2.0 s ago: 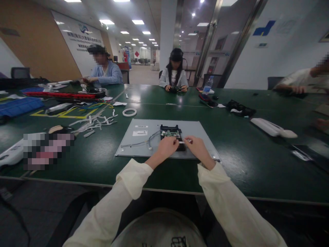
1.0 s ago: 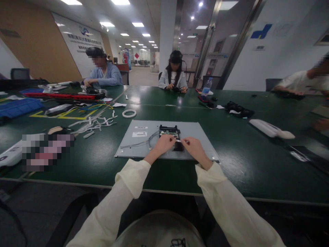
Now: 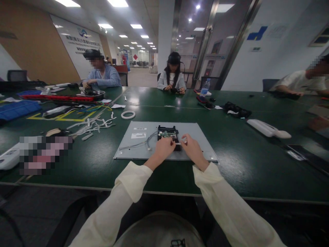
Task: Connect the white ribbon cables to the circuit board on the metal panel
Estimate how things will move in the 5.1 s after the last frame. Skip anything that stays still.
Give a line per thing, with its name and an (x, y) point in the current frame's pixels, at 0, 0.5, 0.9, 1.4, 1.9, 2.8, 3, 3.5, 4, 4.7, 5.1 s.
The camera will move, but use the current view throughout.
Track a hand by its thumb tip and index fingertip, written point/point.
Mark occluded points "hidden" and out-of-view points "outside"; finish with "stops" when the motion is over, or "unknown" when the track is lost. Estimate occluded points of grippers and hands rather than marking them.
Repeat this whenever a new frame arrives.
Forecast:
white tape roll: (128, 115) (128, 115) (128, 115) (128, 113) (132, 112) (169, 128) (166, 129) (165, 132) (165, 128) stops
left hand: (174, 143)/(172, 145) (172, 144)/(168, 145) (150, 126)/(149, 128) (132, 117)/(132, 116) (134, 114)/(133, 115) (162, 124)/(163, 128) (160, 122)/(159, 129) (164, 127)/(165, 131) (158, 124)/(158, 130) (158, 126)/(157, 131) (158, 127)/(156, 135)
right hand: (182, 142)/(182, 139) (182, 143)/(186, 138) (189, 142)/(189, 136) (185, 140)/(185, 135) (183, 139)/(182, 135) (177, 125)/(173, 131) (175, 130)/(170, 130) (171, 131)/(169, 135) (173, 129)/(172, 134) (174, 131)/(171, 134) (173, 130)/(171, 137)

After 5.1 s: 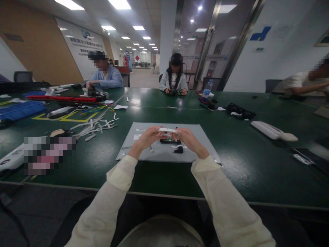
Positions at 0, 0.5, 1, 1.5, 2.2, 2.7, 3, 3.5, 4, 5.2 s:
white tape roll: (168, 130) (168, 134) (169, 133) (171, 131) (175, 128) (174, 131) (175, 132) (180, 126) (180, 127) (179, 124)
left hand: (161, 129)/(159, 136) (165, 133)/(163, 139) (165, 134)/(164, 138) (166, 131)/(166, 125) (162, 130)/(168, 131) (165, 128)/(166, 131) (160, 124)/(161, 128) (154, 120)/(159, 126) (158, 123)/(159, 128) (148, 119)/(154, 127)
right hand: (177, 132)/(174, 139) (173, 133)/(171, 138) (175, 133)/(173, 136) (175, 132)/(173, 134) (172, 132)/(170, 131) (172, 132)/(172, 134) (178, 128)/(177, 131) (181, 128)/(179, 127) (181, 128)/(181, 128) (179, 128)/(178, 128)

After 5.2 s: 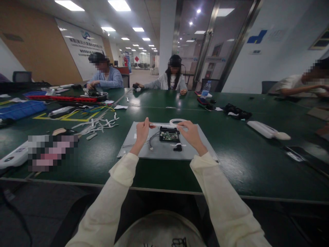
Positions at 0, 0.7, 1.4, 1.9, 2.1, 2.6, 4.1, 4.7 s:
white tape roll: (178, 123) (176, 123) (175, 122) (173, 122) (172, 122) (161, 124) (136, 131) (136, 131)
long white tape strip: (161, 126) (167, 129) (167, 130) (159, 141) (158, 141) (141, 120) (147, 126) (145, 127)
left hand: (148, 118)/(154, 126) (168, 131)/(167, 129) (167, 132)/(168, 134) (167, 129)/(166, 132) (167, 128)/(166, 132) (141, 116)/(141, 115) (142, 117)/(151, 119) (144, 119)/(148, 122)

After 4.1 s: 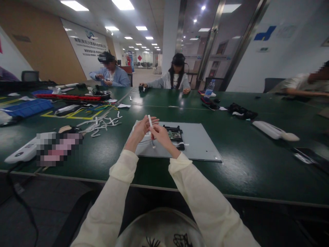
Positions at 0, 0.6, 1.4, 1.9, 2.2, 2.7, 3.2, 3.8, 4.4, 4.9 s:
white tape roll: (139, 128) (139, 128) (139, 128) (139, 128) (139, 128) (139, 128) (139, 128) (140, 128) (133, 129) (133, 129)
long white tape strip: (151, 124) (148, 125) (149, 123) (150, 125) (151, 122) (149, 121) (151, 123) (158, 120) (155, 121) (151, 120)
left hand: (146, 115)/(154, 118) (147, 118)/(151, 121) (150, 118)/(154, 119) (144, 116)/(146, 112) (144, 115)/(154, 118) (152, 119)/(157, 120) (149, 118)/(150, 113) (144, 131)/(144, 131) (148, 118)/(159, 124) (156, 123)/(158, 123)
right hand: (150, 127)/(150, 133) (150, 131)/(149, 137) (151, 129)/(149, 135) (153, 129)/(150, 133) (153, 127)/(150, 131) (150, 127)/(149, 133) (152, 127)/(152, 137) (155, 126)/(151, 125) (154, 125)/(150, 130) (152, 127)/(154, 135)

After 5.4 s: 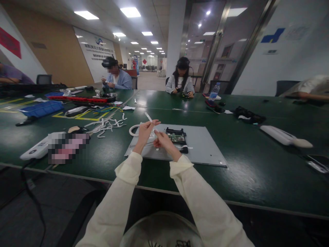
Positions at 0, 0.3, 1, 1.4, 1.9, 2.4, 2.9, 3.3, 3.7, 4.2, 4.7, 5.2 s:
long white tape strip: (151, 121) (153, 122) (147, 126) (147, 130) (147, 131) (149, 128) (149, 129) (149, 128) (154, 126) stops
left hand: (156, 123)/(159, 122) (157, 124)/(159, 123) (146, 118)/(150, 119) (143, 119)/(147, 120) (143, 118)/(145, 117) (141, 118)/(145, 115) (145, 118)/(148, 116) (144, 118)/(143, 114) (151, 120)/(157, 123) (153, 122)/(156, 122) (150, 121)/(153, 118) (155, 123)/(159, 124)
right hand: (154, 131)/(153, 135) (154, 129)/(153, 137) (150, 134)/(146, 136) (148, 135)/(143, 138) (150, 136)/(144, 139) unknown

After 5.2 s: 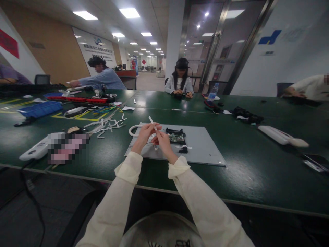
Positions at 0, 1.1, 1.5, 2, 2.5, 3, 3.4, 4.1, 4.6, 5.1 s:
left hand: (155, 123)/(159, 125) (141, 119)/(147, 118) (152, 122)/(154, 124) (149, 121)/(152, 122) (155, 123)/(157, 124) (147, 119)/(153, 120) (148, 121)/(149, 120) (147, 119)/(152, 121) (149, 121)/(151, 122) (150, 122)/(152, 123)
right hand: (155, 130)/(153, 135) (153, 133)/(149, 137) (153, 133)/(149, 137) (154, 137)/(157, 126) (153, 133)/(150, 138) stops

